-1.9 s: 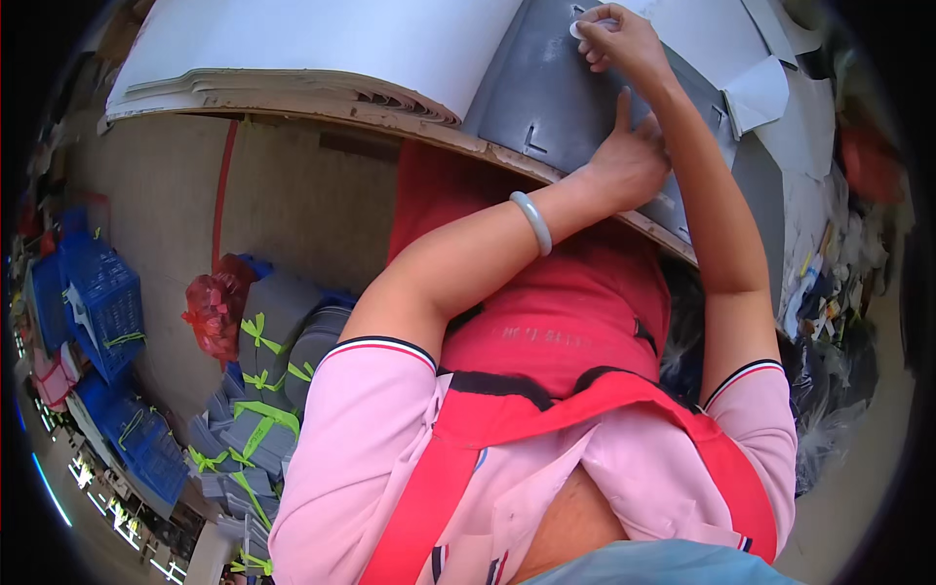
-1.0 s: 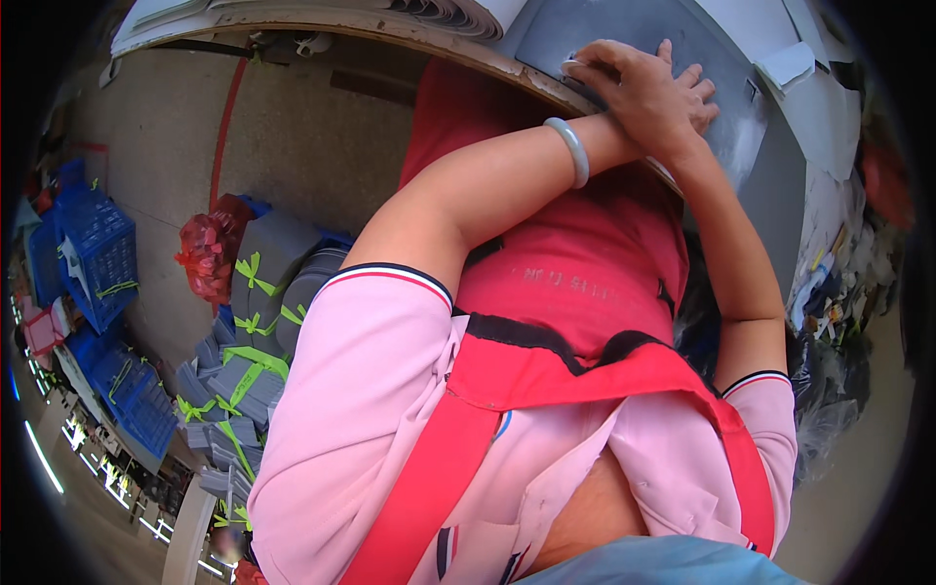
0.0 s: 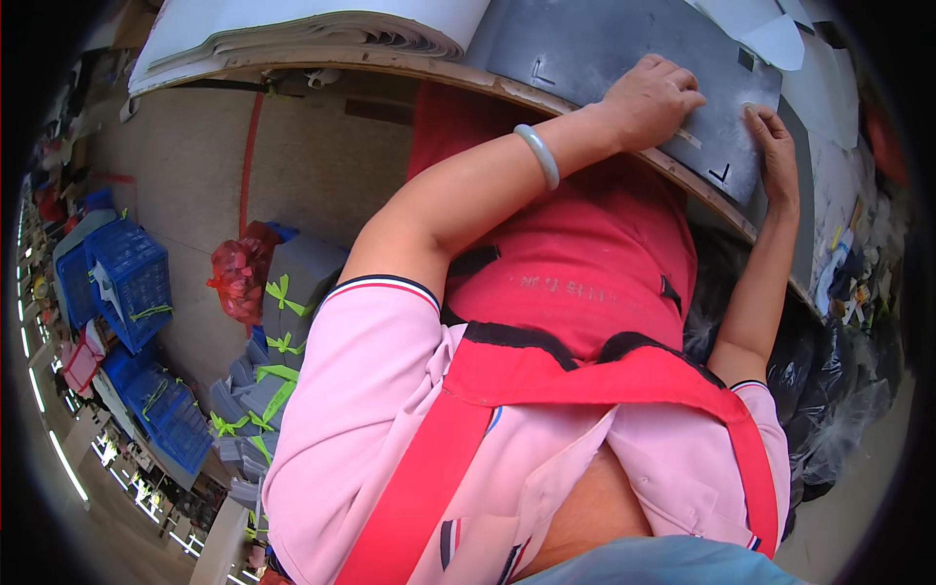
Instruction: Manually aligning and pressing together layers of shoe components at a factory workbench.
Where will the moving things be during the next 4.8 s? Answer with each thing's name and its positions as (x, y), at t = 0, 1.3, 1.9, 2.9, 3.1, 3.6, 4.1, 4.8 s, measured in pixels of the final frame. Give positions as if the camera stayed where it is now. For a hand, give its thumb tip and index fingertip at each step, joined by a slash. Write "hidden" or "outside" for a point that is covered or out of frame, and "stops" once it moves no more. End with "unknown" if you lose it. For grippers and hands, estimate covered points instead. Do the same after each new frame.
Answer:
dark gray slotted stencil: (636, 51) (731, 98) (717, 81) (717, 41) (652, 65) (654, 77) (647, 82) (637, 78)
white tailor's chalk: (750, 108) hidden (827, 124) (824, 137) (758, 105) (744, 99) stops
gray sheet with white backing: (483, 41) (559, 69) (590, 86) outside stops
left hand: (686, 112)/(700, 106) (653, 144)/(651, 130) (706, 168)/(720, 167) (231, 11)/(189, 40) outside (565, 101)/(570, 73) (565, 100)/(562, 79) (564, 97)/(556, 80)
right hand: (748, 114)/(743, 110) (829, 131)/(832, 126) (824, 133)/(826, 124) (823, 139)/(814, 125) (760, 108)/(756, 109) (748, 105)/(747, 105) (742, 107)/(743, 117) (739, 103)/(741, 113)

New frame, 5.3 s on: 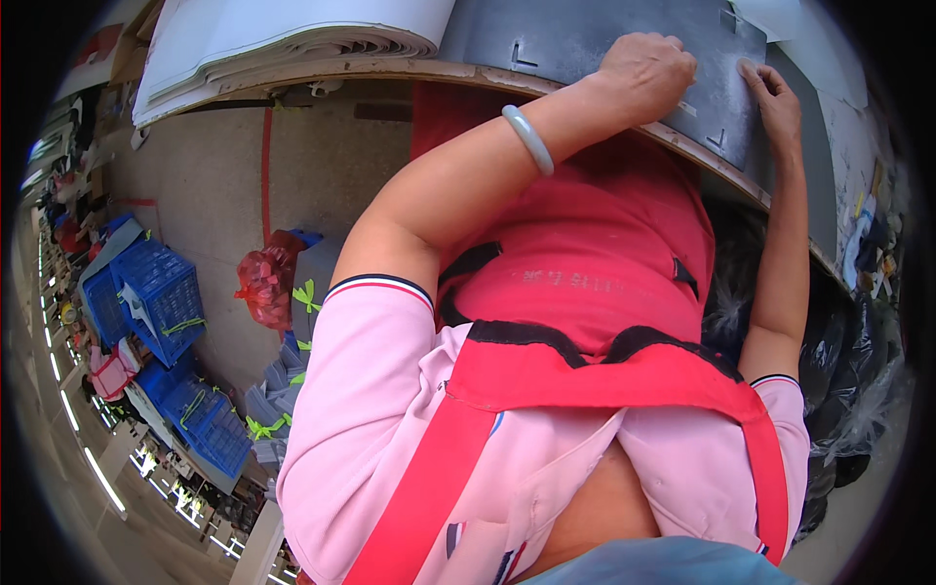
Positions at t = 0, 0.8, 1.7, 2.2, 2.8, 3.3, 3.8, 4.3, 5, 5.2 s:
dark gray slotted stencil: (622, 29) (606, 17) stops
white tailor's chalk: (743, 66) (715, 137) (738, 28) (732, 20) outside outside outside (533, 48) (520, 52) (540, 55)
left hand: (687, 82)/(676, 75) (677, 70)/(679, 51) (675, 78)/(685, 56) (676, 78)/(684, 57) (680, 80)/(685, 58) (684, 84)/(690, 58) (684, 81)/(682, 60) (684, 79)/(690, 54) stops
right hand: (744, 66)/(746, 69) (721, 142)/(725, 136) (743, 29)/(746, 28) (734, 20)/(737, 23) outside outside outside (527, 31)/(538, 35) (520, 57)/(527, 44) (549, 54)/(558, 42)

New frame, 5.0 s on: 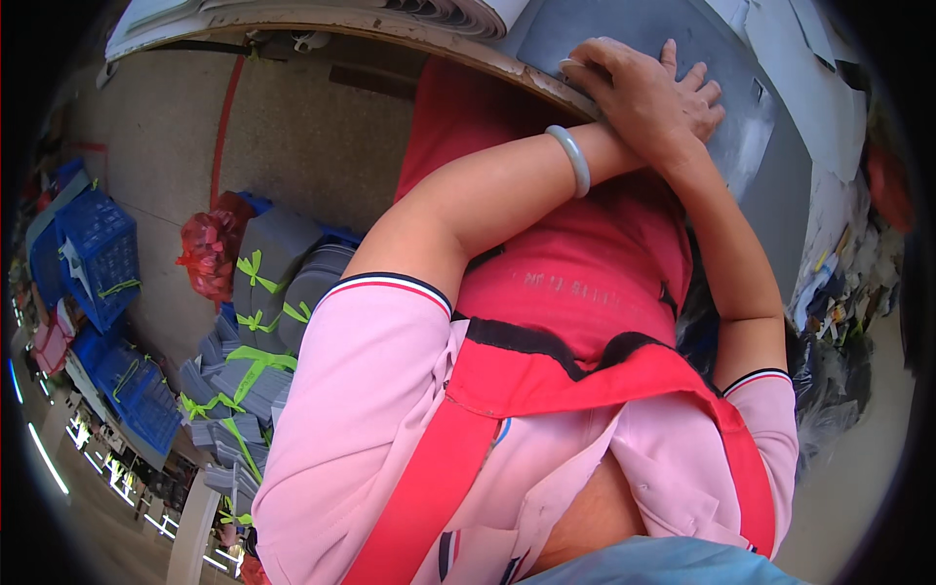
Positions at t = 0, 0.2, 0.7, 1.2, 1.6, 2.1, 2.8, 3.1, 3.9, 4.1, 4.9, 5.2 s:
dark gray slotted stencil: (651, 37) (651, 37) (651, 37) (688, 78) (680, 80) (808, 115) (736, 93) (729, 99) (661, 83) (671, 86) (662, 88) (664, 90)
white tailor's chalk: (567, 63) (580, 70) (769, 123) (788, 128) (782, 125) (847, 189) (791, 196) (799, 201) (758, 127) (755, 124) stops
gray sheet with white backing: (512, 37) (512, 37) (512, 37) (512, 37) (552, 55) (654, 68) outside outside outside stops
left hand: (705, 130)/(713, 108) (705, 129)/(714, 109) (700, 118)/(705, 101) (647, 145)/(660, 133) (627, 121)/(638, 117) (741, 199)/(743, 195) outside unknown
right hand: (568, 69)/(576, 57) (592, 72)/(601, 62) (772, 122)/(769, 123) (785, 135)/(781, 127) (781, 135)/(776, 127) (848, 193)/(834, 161) (792, 191)/(781, 166) (799, 206)/(786, 179) (758, 129)/(753, 128) (754, 126)/(751, 125) (757, 124)/(755, 133) (757, 126)/(755, 134)

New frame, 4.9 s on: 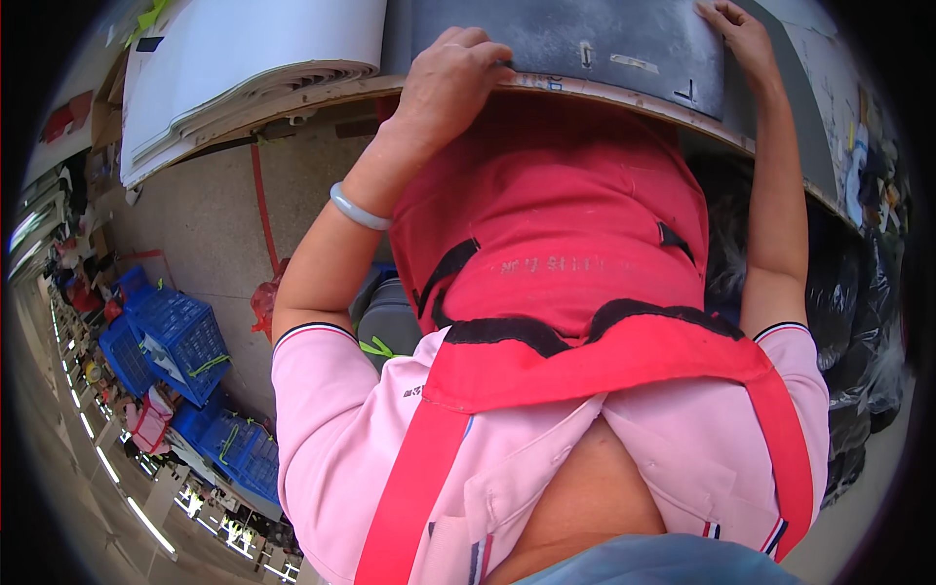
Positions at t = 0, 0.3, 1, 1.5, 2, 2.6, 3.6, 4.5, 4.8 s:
dark gray slotted stencil: (578, 22) (580, 22) (577, 19) outside outside stops
white tailor's chalk: (701, 6) (701, 6) (702, 6) (703, 7) (698, 86) (700, 88) outside outside outside
left hand: (509, 70)/(505, 55) (506, 70)/(500, 54) (503, 68)/(496, 54) (638, 38)/(629, 36) (636, 32)/(634, 9) (636, 34)/(635, 10) (633, 39)/(638, 18) (639, 41)/(640, 18) (640, 44)/(643, 19)
right hand: (705, 10)/(710, 21) (705, 11)/(710, 22) (699, 8)/(704, 17) (702, 9)/(705, 10) (698, 89)/(700, 84) (698, 84)/(700, 81) outside outside outside

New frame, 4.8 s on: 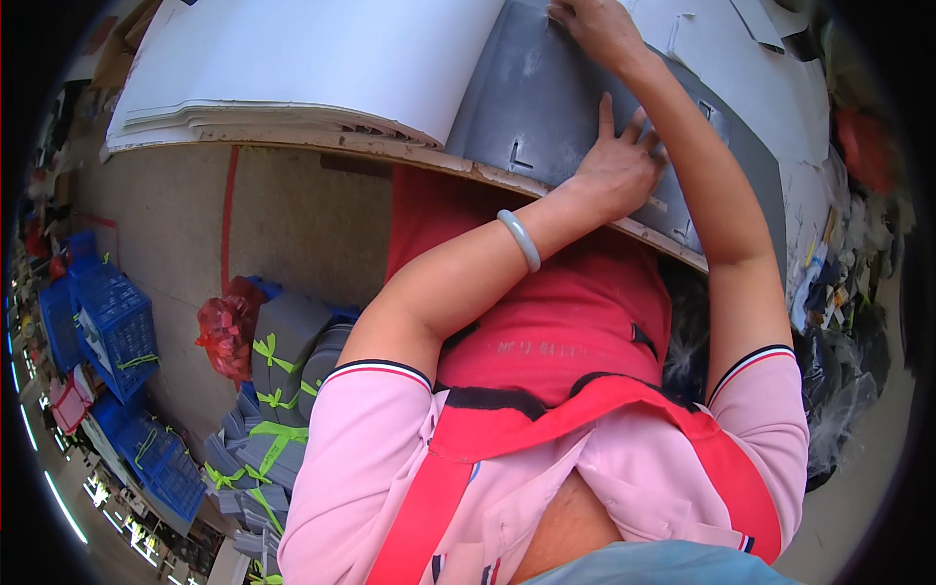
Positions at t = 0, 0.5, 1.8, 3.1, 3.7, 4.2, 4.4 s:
dark gray slotted stencil: (585, 110) (585, 110) (585, 110) (624, 102) (640, 100) (770, 96) (743, 93)
white tailor's chalk: (553, 15) (556, 17) (515, 150) (727, 124) (749, 131) (846, 202) (842, 220)
gray sheet with white backing: (459, 124) (459, 124) (459, 124) (459, 124) (539, 135) (566, 83) (509, 34)
left hand: (653, 173)/(662, 149) (658, 169)/(662, 144) (657, 167)/(665, 143) (596, 193)/(601, 176) (594, 188)/(619, 180) (724, 106)/(729, 99) outside
right hand: (553, 10)/(558, 11) (560, 9)/(560, 10) (521, 150)/(529, 136) (727, 130)/(720, 125) (743, 137)/(736, 132) (844, 207)/(835, 185) (837, 220)/(828, 200)

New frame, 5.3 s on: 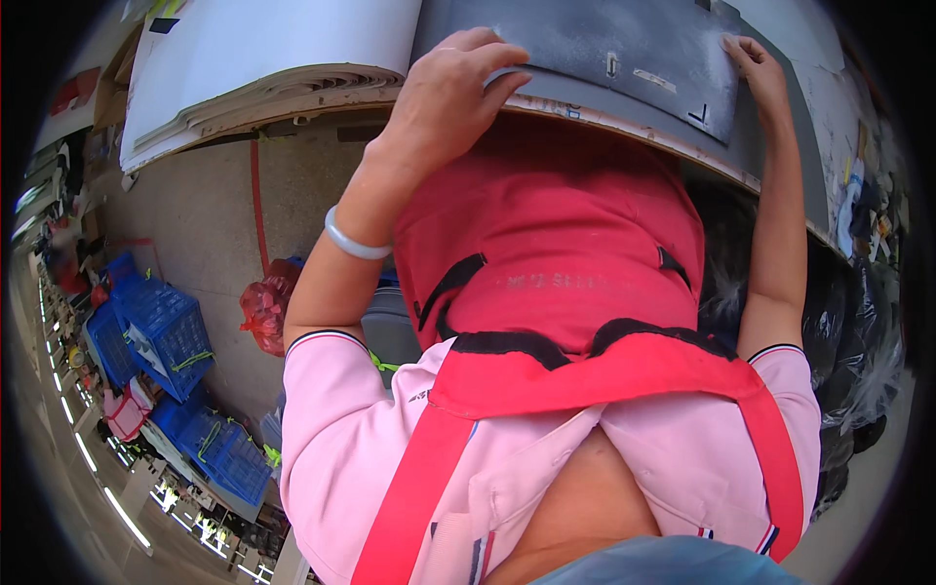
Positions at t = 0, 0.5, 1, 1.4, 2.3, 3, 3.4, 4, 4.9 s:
dark gray slotted stencil: (607, 29) (600, 44) (600, 50) (592, 47) (587, 25) (543, 47) stops
white tailor's chalk: (727, 41) (718, 41) (722, 46) (723, 47) (723, 48) (691, 125) (709, 126) (704, 12) outside
left hand: (515, 73)/(515, 48) (518, 92)/(517, 67) (518, 88)/(521, 71) (512, 88)/(514, 71) (641, 67)/(641, 64) (650, 62)/(651, 41) (650, 61)/(650, 41) (641, 67)/(653, 47) (643, 64)/(651, 43)
right hand: (725, 41)/(724, 43) (720, 44)/(724, 54) (722, 51)/(726, 59) (721, 50)/(727, 59) (722, 48)/(723, 49) (696, 129)/(698, 123) (705, 124)/(708, 121) (707, 9)/(706, 10) outside

